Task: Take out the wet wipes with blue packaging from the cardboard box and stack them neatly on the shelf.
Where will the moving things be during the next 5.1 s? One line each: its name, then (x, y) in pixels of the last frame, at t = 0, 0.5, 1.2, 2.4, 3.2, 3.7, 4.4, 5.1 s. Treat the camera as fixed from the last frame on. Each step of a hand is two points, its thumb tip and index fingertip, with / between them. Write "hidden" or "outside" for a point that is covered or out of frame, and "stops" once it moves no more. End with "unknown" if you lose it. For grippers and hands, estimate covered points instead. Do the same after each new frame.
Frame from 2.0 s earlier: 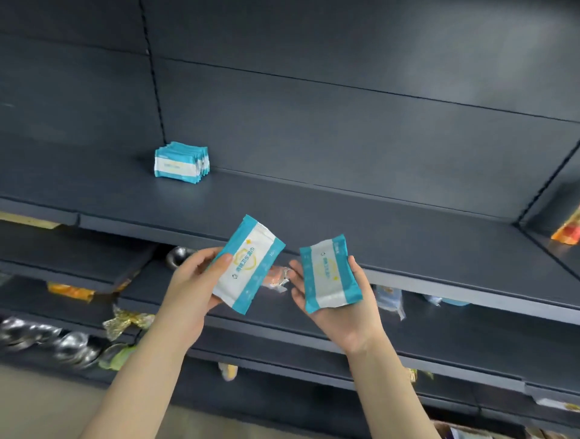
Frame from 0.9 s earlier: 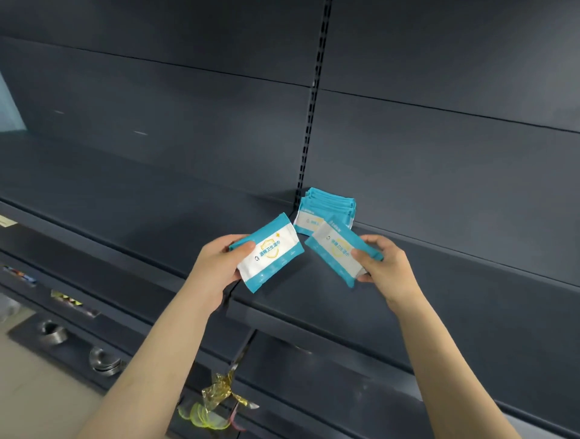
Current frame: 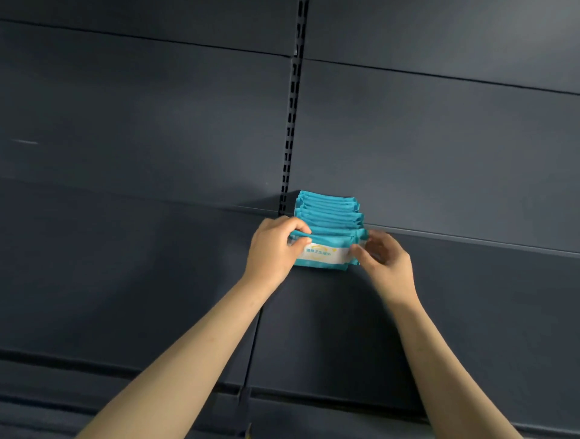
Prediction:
blue and white wet wipes pack: (319, 252) (326, 252) (329, 253) (402, 294) stops
left hand: (308, 239)/(306, 233) (301, 253)/(304, 217) (305, 248)/(304, 219) outside outside outside outside outside
right hand: (353, 244)/(359, 236) (348, 256)/(360, 233) (353, 267)/(365, 235) outside unknown

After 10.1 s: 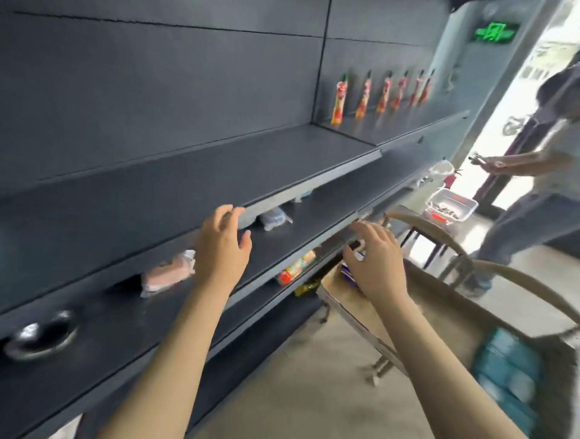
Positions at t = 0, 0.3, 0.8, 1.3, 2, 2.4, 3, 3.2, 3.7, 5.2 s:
blue and white wet wipes pack: hidden (495, 367) (495, 367) (495, 367) (495, 367) (495, 367) (492, 345) (485, 322) (398, 300) outside
blue and white wet wipes pack: hidden (521, 386) (521, 386) (521, 386) (515, 381) (520, 383) (527, 371) (522, 337) (434, 301) outside
left hand: (245, 234)/(239, 215) (377, 284)/(375, 267) (461, 311)/(462, 302) (481, 351)/(477, 345) (481, 359)/(480, 360) (486, 363)/(481, 360) (490, 346)/(487, 346) (481, 317)/(476, 321) (393, 292)/(390, 290) outside
right hand: (344, 246)/(350, 225) (468, 329)/(479, 308) (556, 376)/(574, 373) (536, 383)/(547, 388) (510, 379)/(524, 390) (516, 385)/(531, 391) (524, 369)/(532, 374) (519, 339)/(522, 338) (434, 298)/(423, 294) (4, 224)/(12, 214)

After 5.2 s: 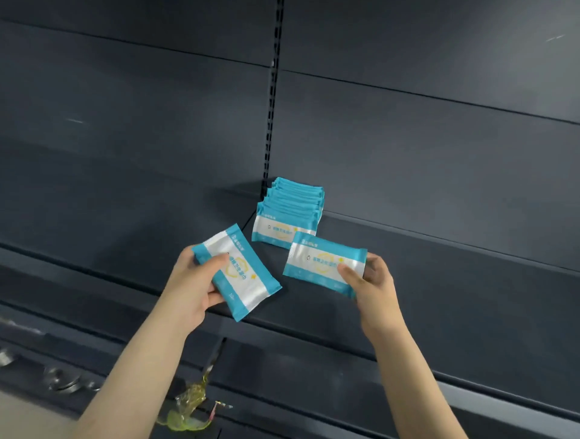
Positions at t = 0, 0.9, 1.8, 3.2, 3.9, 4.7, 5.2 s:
blue and white wet wipes pack: (237, 272) (232, 242) (281, 239) hidden hidden hidden hidden
blue and white wet wipes pack: (324, 263) (287, 238) hidden hidden hidden hidden hidden
left hand: (228, 255)/(219, 248) (218, 245)/(231, 211) (262, 236)/(269, 216) outside unknown
right hand: (341, 264)/(350, 258) (313, 228)/(322, 229) (300, 256)/(307, 245) outside unknown

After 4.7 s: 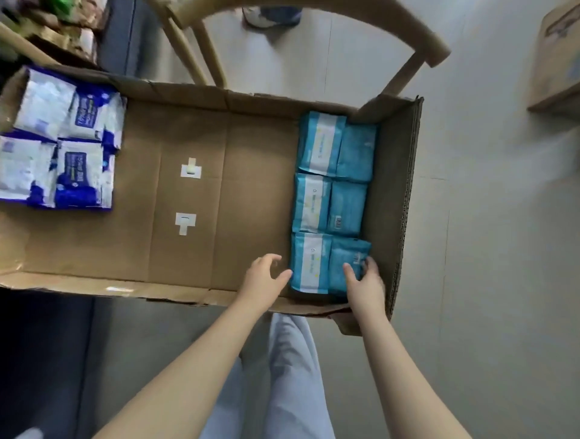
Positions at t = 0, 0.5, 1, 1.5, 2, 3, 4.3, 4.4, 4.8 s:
blue and white wet wipes pack: (311, 262) (298, 267) (149, 241) hidden hidden hidden hidden hidden hidden
blue and white wet wipes pack: (347, 265) (338, 263) (238, 171) hidden hidden hidden hidden hidden hidden
left hand: (288, 269)/(279, 256) (292, 260)/(290, 258) (123, 241)/(145, 233) unknown
right hand: (347, 263)/(365, 256) (333, 258)/(348, 253) (243, 150)/(237, 139) unknown

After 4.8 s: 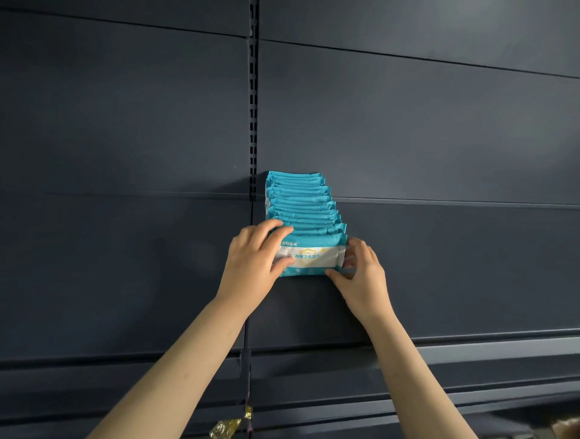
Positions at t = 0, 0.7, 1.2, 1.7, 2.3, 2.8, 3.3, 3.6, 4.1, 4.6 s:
blue and white wet wipes pack: outside outside outside outside outside outside outside outside outside (439, 430)
blue and white wet wipes pack: outside outside outside outside outside outside outside outside outside (476, 339)
left hand: (290, 260)/(285, 229) (535, 340)/(534, 281) outside outside outside outside outside outside outside (397, 415)/(376, 387)
right hand: (328, 271)/(342, 242) outside outside outside outside outside outside outside outside (510, 343)/(501, 325)

